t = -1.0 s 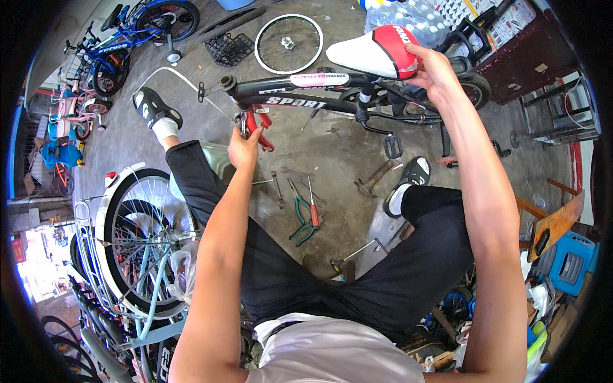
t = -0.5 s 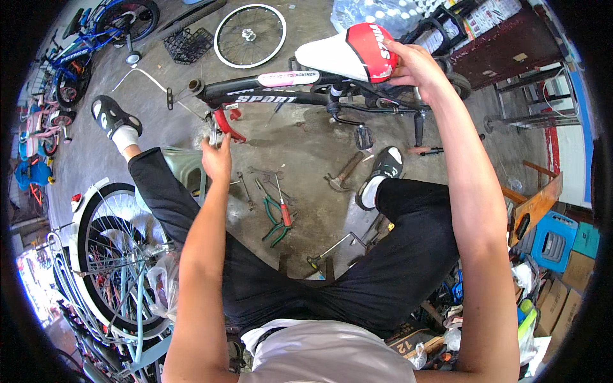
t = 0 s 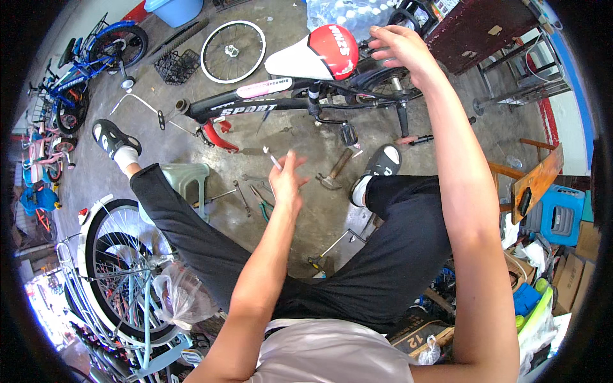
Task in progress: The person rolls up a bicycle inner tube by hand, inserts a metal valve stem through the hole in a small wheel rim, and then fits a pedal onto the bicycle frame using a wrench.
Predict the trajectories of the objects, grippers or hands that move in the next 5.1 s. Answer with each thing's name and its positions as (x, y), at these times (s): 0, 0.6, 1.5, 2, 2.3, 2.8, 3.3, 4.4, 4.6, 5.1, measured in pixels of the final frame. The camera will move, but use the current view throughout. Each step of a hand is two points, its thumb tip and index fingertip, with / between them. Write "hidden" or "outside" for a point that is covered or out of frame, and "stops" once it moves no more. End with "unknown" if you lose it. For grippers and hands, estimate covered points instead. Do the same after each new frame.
silver open-end wrench: (274, 160) (296, 96) (268, 173) (275, 137) (279, 136) (304, 140) (309, 128) (315, 131) (314, 149) (310, 187)
dark gray bicycle pedal: (348, 134) (348, 134) (308, 150) (299, 145) (299, 146) (293, 142) (299, 144) stops
left hand: (289, 152)/(293, 153) (303, 78)/(314, 83) (267, 186)/(268, 179) (263, 147)/(268, 139) (267, 142)/(272, 134) (307, 160)/(306, 149) (297, 144)/(286, 132) (261, 179)/(264, 182) (269, 201)/(271, 205) (253, 182)/(254, 177)
right hand: (371, 28)/(372, 35) (408, 67)/(412, 66) (300, 158)/(311, 150) (295, 151)/(302, 152) (296, 151)/(305, 152) (302, 145)/(301, 155) (320, 129)/(319, 125) (321, 136)/(328, 134) (323, 155)/(329, 153) (316, 198)/(321, 189)

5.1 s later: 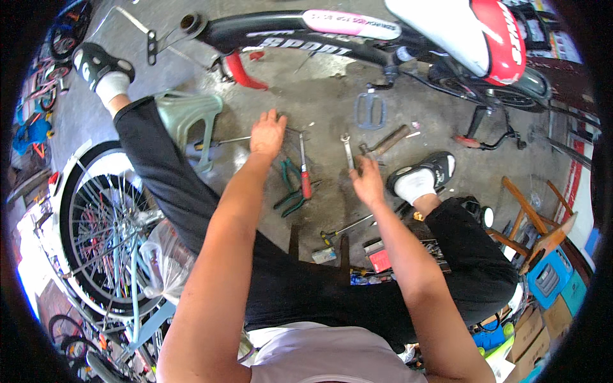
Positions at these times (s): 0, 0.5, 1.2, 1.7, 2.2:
dark thin wrench: (288, 129) (318, 121) (396, 94) (391, 92) (388, 92)
left hand: (278, 128)/(281, 122) (311, 127)/(298, 122) (372, 116)/(343, 92) (370, 112)/(343, 94) (363, 78)/(361, 91)
right hand: (352, 169)/(359, 158) (358, 147)/(351, 147) (412, 102)/(415, 97) (400, 97)/(393, 90) (387, 81)/(393, 97)

